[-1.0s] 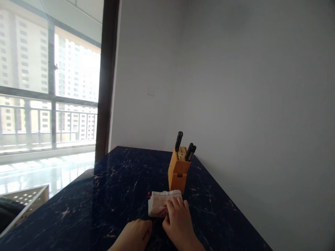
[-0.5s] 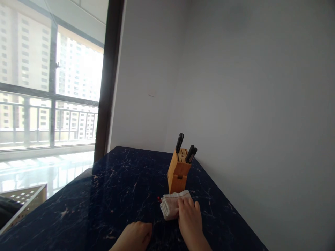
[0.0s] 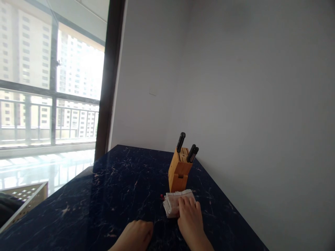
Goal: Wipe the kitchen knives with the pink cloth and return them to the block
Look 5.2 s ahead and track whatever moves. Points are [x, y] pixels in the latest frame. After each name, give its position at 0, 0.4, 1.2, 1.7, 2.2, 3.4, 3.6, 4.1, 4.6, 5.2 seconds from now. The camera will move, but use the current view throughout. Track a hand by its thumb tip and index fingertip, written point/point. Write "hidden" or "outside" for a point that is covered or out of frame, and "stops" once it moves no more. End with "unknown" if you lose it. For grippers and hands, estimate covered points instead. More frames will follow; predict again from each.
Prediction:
cleaver with black handle: [181, 143] [181, 143] [181, 143] [181, 143] [181, 143] [184, 138] [189, 124] [156, 177] [150, 193] [140, 180]
left hand: [146, 232]/[149, 241] [146, 230]/[149, 240] [146, 231]/[149, 240] [148, 230]/[150, 239] [146, 232]/[150, 240] [146, 231]/[151, 239] [146, 231]/[151, 239] [150, 204]/[157, 214] [150, 200]/[152, 198] [143, 191]/[143, 190]
right hand: [186, 211]/[179, 203] [186, 211]/[181, 201] [185, 206]/[178, 202] [163, 221]/[157, 221] [176, 181]/[173, 184] [185, 118]/[187, 119] [196, 89]/[195, 90] [158, 208]/[152, 202] [153, 223]/[146, 216] [183, 209]/[180, 202]

